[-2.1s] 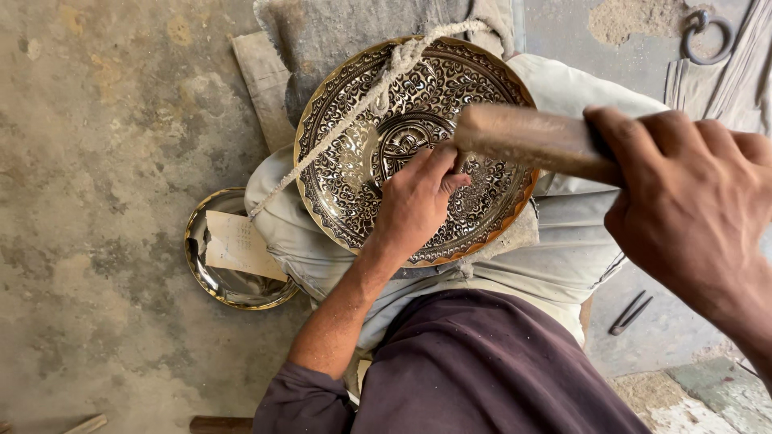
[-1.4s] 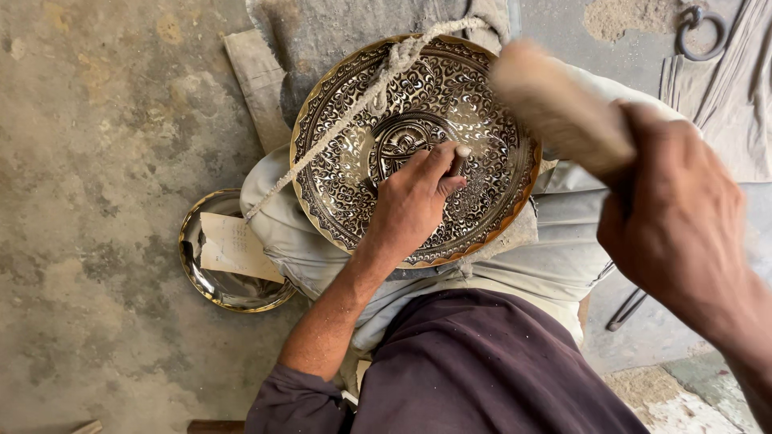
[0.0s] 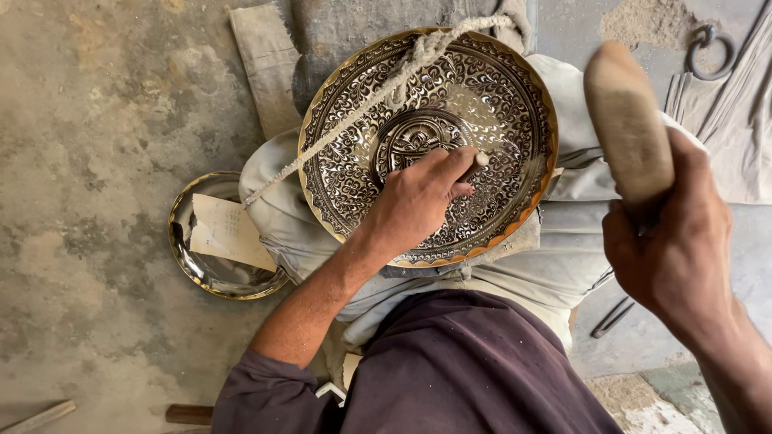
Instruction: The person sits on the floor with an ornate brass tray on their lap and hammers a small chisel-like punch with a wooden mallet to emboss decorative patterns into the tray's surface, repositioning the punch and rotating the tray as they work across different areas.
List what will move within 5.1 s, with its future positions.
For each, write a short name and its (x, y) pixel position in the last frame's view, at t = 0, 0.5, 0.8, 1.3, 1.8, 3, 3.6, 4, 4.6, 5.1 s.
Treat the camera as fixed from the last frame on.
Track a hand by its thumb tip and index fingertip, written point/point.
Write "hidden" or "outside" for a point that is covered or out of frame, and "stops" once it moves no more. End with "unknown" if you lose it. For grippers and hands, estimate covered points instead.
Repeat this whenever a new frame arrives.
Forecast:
wooden mallet stick: (642, 169) (624, 189) (644, 170) (611, 198) (632, 196) (585, 222) (568, 223) (561, 224) (591, 224) (583, 230)
small metal punch: (474, 165) (472, 172) (474, 170) (471, 178) (474, 179) (471, 184) (469, 188) (467, 188) (472, 187) (346, 176)
left hand: (468, 177)/(480, 157) (466, 186)/(477, 159) (465, 186)/(478, 158) (464, 190)/(478, 166) (460, 192)/(477, 168) (449, 192)/(472, 174) (446, 191)/(472, 179) (445, 190)/(472, 176) (442, 191)/(472, 175) (371, 182)/(356, 178)
right hand: (633, 205)/(634, 134) (628, 208)/(629, 139) (609, 208)/(628, 150) (606, 206)/(622, 157) (587, 219)/(620, 173) (566, 231)/(588, 198) (561, 241)/(588, 196) (552, 240)/(579, 197) (554, 248)/(574, 215) (544, 251)/(574, 223)

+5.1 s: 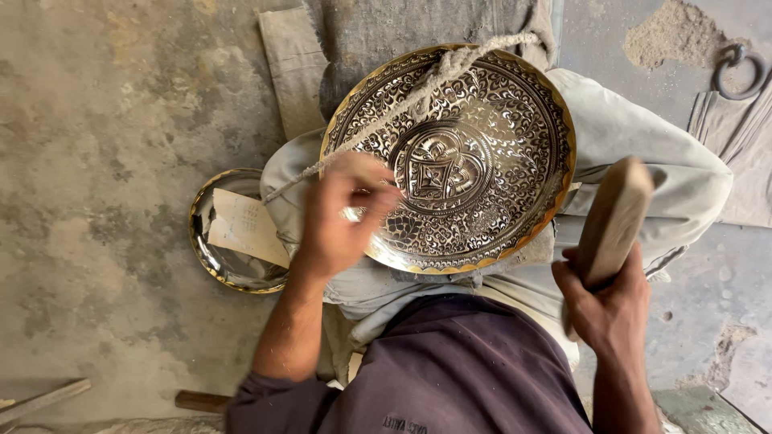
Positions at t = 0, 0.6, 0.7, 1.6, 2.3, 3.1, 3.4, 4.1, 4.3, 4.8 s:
wooden mallet stick: (603, 247) (633, 89) (625, 100) (711, 250) (694, 265) (627, 207) (567, 191) (521, 184) (520, 184) (552, 184)
small metal punch: (372, 183) (293, 220) (299, 236) (329, 252) (323, 207) (410, 229) (416, 228) (413, 231) (413, 231) (418, 234)
ornate embossed brass tray: (446, 160) (462, 186) (462, 195) (463, 176) (452, 173) (444, 178) stops
left hand: (396, 191)/(381, 186) (315, 231)/(294, 210) (322, 244)/(297, 226) (353, 247)/(330, 232) (347, 217)/(333, 204) (434, 239)/(419, 225) (437, 239)/(417, 233) stops
right hand: (563, 266)/(594, 239) (589, 128)/(661, 59) (595, 141)/(657, 67) (664, 235)/(681, 228) (648, 263)/(664, 250) (600, 237)/(628, 189) (555, 186)/(535, 152) (504, 195)/(488, 169) stops

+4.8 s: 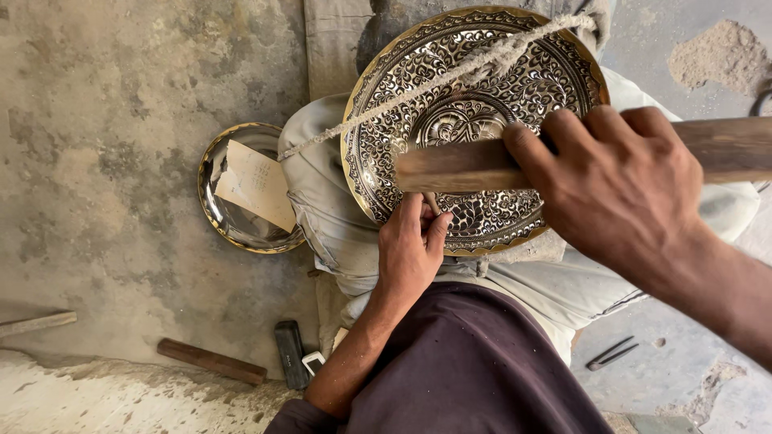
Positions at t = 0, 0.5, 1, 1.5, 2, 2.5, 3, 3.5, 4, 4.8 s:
wooden mallet stick: (597, 157) (559, 166) (579, 176) (605, 176) (608, 167) (604, 213) (600, 207) (597, 181) (599, 215) (579, 146)
small metal punch: (432, 203) (432, 198) (434, 207) (423, 204) (455, 192) (454, 197) (454, 197) (456, 197) (455, 198) (427, 191)
left hand: (451, 213)/(431, 202) (452, 214)/(433, 206) (450, 214)/(432, 193) (446, 209)/(428, 205) (458, 221)/(453, 184) (456, 222)/(453, 188) (455, 225)/(450, 193) (454, 224)/(450, 198) (452, 221)/(451, 193) (444, 214)/(429, 193)
right hand: (540, 160)/(531, 133) (544, 169)/(549, 146) (546, 170)/(553, 147) (588, 173)/(571, 132) (595, 204)/(607, 129) (596, 211)/(578, 155) (602, 217)/(579, 156) (603, 214)/(589, 154) (605, 229)/(598, 175) (571, 175)/(577, 111)

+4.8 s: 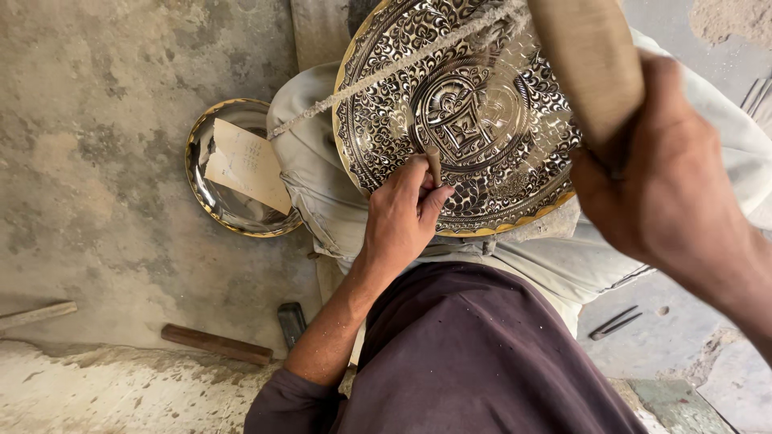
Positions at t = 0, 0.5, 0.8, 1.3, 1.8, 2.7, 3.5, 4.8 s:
wooden mallet stick: (609, 108) (651, 121) (622, 138) (614, 144) (613, 147) (640, 157) (756, 114) (669, 78)
small metal punch: (434, 165) (444, 162) (444, 159) (442, 162) (445, 159) (447, 167) (469, 157) (475, 144)
left hand: (452, 189)/(436, 167) (457, 185)/(444, 163) (454, 182)/(442, 160) (455, 182)/(444, 160) (453, 183)/(447, 149) (457, 178)/(448, 146) (494, 165)/(477, 155) (493, 154)/(478, 145)
right hand: (598, 142)/(608, 68) (658, 132)/(636, 82) (615, 146)/(606, 90) (596, 142)/(599, 95) (610, 159)/(603, 119) (612, 152)/(604, 104) (690, 96)/(681, 69) (664, 88)/(645, 36)

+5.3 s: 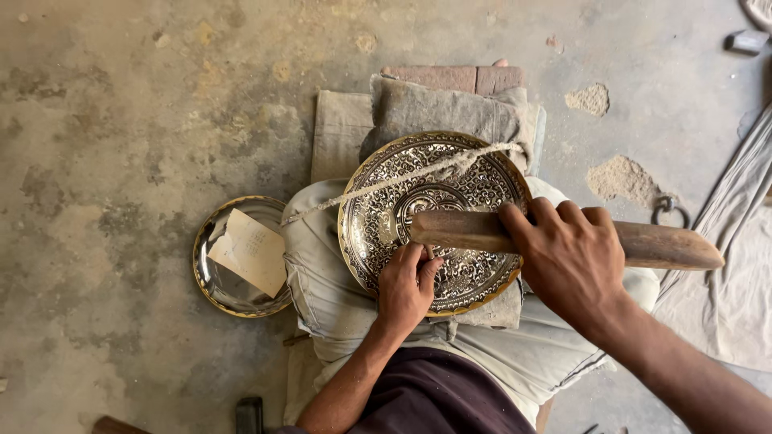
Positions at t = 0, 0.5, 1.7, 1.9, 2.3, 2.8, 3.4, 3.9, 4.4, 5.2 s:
wooden mallet stick: (564, 237) (543, 230) (499, 230) (507, 230) (502, 225) (538, 218) (562, 255) (586, 358) (554, 366) (570, 341)
small metal punch: (428, 252) (426, 254) (415, 264) (415, 263) (413, 261) (416, 264) (446, 271) (471, 277) (476, 297) (416, 245)
left hand: (441, 256)/(432, 247) (441, 262)/(430, 262) (430, 264)/(417, 269) (430, 265)/(417, 268) (431, 266)/(417, 268) (430, 266)/(417, 267) (427, 270)/(411, 263) (463, 294)/(477, 269) (454, 293)/(482, 290) (428, 262)/(421, 250)
right hand: (529, 236)/(511, 209) (517, 232)/(498, 203) (480, 229)/(466, 205) (483, 232)/(476, 212) (496, 227)/(484, 206) (493, 222)/(481, 210) (513, 259)/(509, 241) (554, 364)/(584, 354) (540, 372)/(567, 354) (545, 358)/(573, 336)

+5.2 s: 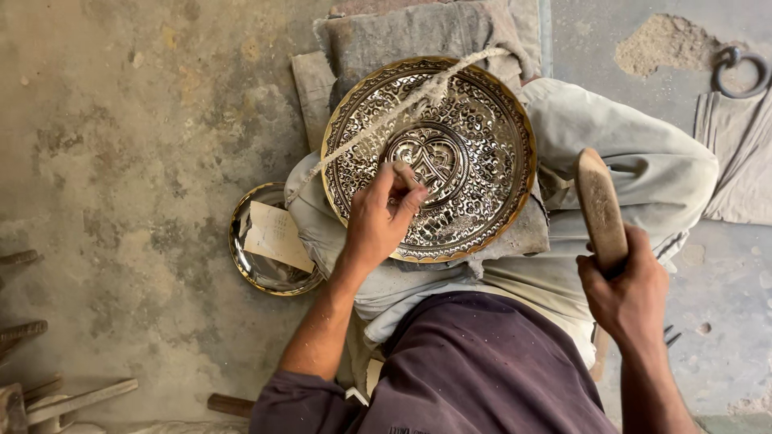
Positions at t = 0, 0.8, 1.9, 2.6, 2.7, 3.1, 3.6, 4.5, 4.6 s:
wooden mallet stick: (609, 235) (533, 151) (528, 147) (530, 142) (538, 161) (534, 142) (557, 164) (575, 137) (583, 129)
small metal punch: (408, 176) (420, 192) (421, 193) (421, 194) (421, 193) (421, 192) (421, 192) (418, 188) (418, 186)
left hand: (425, 190)/(415, 180) (437, 205)/(424, 191) (433, 208)/(424, 190) (434, 208)/(424, 187) (433, 208)/(424, 187) (432, 207)/(424, 185) (433, 203)/(423, 180) (432, 198)/(421, 185) (433, 197)/(421, 181)
right hand: (583, 259)/(613, 228) (539, 166)/(515, 114) (538, 167)/(514, 119) (534, 174)/(519, 121) (543, 172)/(517, 131) (554, 174)/(527, 125) (552, 168)/(522, 132) (564, 128)/(531, 105) (574, 130)/(532, 104)

